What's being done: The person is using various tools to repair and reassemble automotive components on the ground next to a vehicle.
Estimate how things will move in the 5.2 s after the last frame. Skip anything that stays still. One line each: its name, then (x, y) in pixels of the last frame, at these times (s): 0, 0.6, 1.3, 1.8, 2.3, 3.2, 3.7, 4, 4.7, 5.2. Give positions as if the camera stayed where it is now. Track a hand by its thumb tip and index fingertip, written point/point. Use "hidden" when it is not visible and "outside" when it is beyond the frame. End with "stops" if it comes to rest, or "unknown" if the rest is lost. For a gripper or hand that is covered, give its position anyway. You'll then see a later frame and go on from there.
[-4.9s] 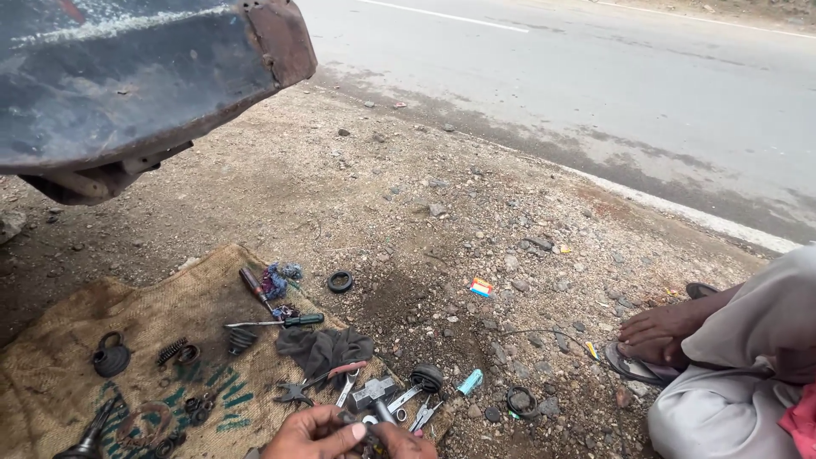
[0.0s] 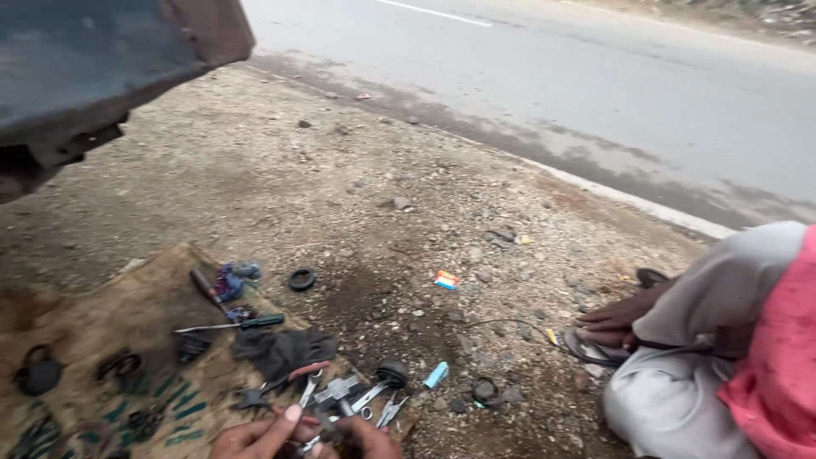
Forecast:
small metal CV joint bearing assembly: (319, 439) (292, 432) (279, 454) outside outside outside outside outside stops
left hand: (292, 414)/(300, 427) (276, 381)/(301, 391) (260, 378)/(286, 432) (263, 376)/(279, 422) (264, 381)/(279, 420) (265, 387)/(284, 426) (264, 382)/(287, 421) (245, 385)/(273, 421) (195, 401)/(248, 429) (189, 401)/(243, 421)
right hand: (324, 445)/(333, 428) (305, 444)/(305, 443) unknown

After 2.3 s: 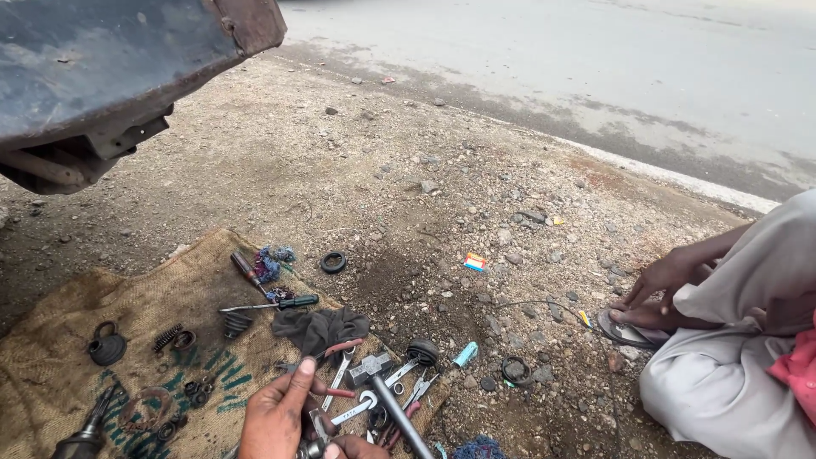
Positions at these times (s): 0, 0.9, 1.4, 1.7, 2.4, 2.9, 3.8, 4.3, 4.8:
small metal CV joint bearing assembly: (314, 440) (306, 448) (302, 451) (302, 450) (305, 448) (303, 446) (323, 426) (322, 432) (322, 432)
left hand: (307, 356)/(322, 392) (309, 362)/(327, 398) (307, 357)/(329, 394) (291, 360)/(317, 393) (247, 372)/(294, 400) (243, 372)/(290, 393) (275, 352)/(317, 375) (286, 354)/(317, 383) (292, 352)/(318, 384)
right hand: (330, 441)/(327, 449) (324, 447)/outside (321, 450)/(319, 456) (321, 449)/(316, 457) (323, 444)/(314, 458) (322, 441)/outside (344, 430)/(342, 439) (345, 435)/(350, 445) (343, 432)/(341, 446)

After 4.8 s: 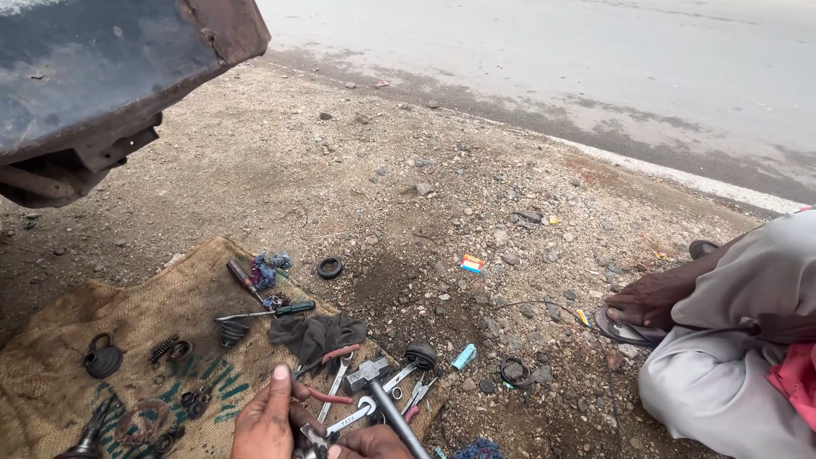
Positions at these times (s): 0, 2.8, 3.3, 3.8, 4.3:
left hand: (281, 364)/(308, 395) (284, 362)/(324, 394) (290, 360)/(327, 396) (290, 363)/(319, 394) (290, 365)/(317, 391)

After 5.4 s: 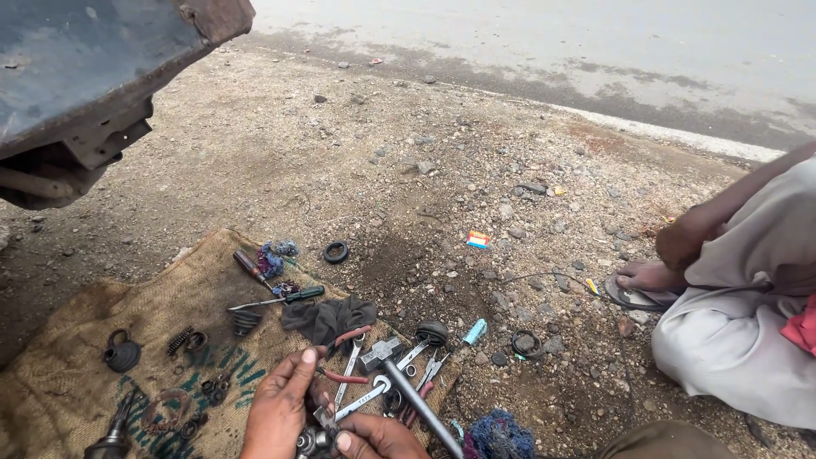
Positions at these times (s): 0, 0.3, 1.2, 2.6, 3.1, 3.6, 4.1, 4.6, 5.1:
small metal CV joint bearing assembly: (318, 436) (316, 436) (321, 422) (328, 404) (324, 405) (322, 403) (325, 400) (328, 394) (328, 401)
left hand: (311, 354)/(326, 356) (308, 355)/(328, 357) (263, 348)/(309, 365) (307, 353)/(339, 381) (303, 354)/(336, 372) (300, 354)/(326, 383) (300, 349)/(334, 376) (289, 349)/(323, 372) (299, 346)/(342, 371)
right hand: (343, 433)/(337, 447) (340, 438)/(337, 447) (354, 406)/(339, 412) (338, 418)/(329, 425) unknown

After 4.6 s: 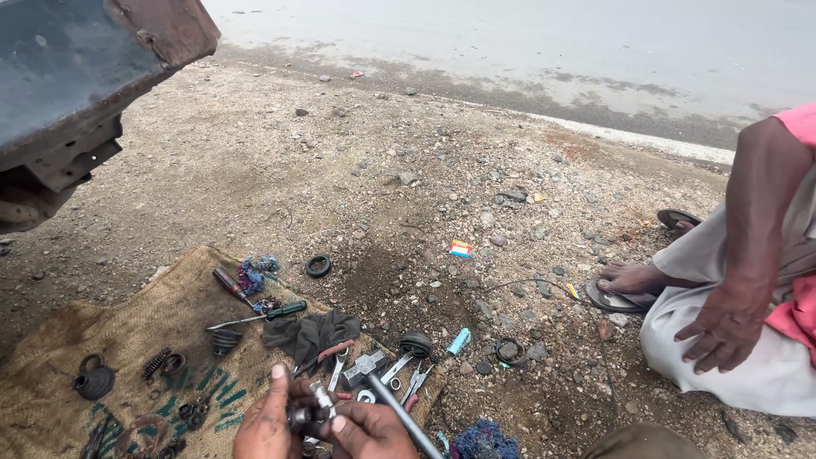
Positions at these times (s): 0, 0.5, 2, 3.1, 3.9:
small metal CV joint bearing assembly: (314, 412) (314, 419) (316, 421) hidden (357, 383)
left hand: (272, 367)/(308, 390) (282, 364)/(327, 388) (288, 374)/(329, 388) (299, 371)/(309, 396) (337, 392)/(334, 377)
right hand: (337, 423)/(323, 432) (329, 432)/(318, 442) (346, 403)/(334, 417) (370, 390)/(371, 388) (377, 386)/(370, 387)

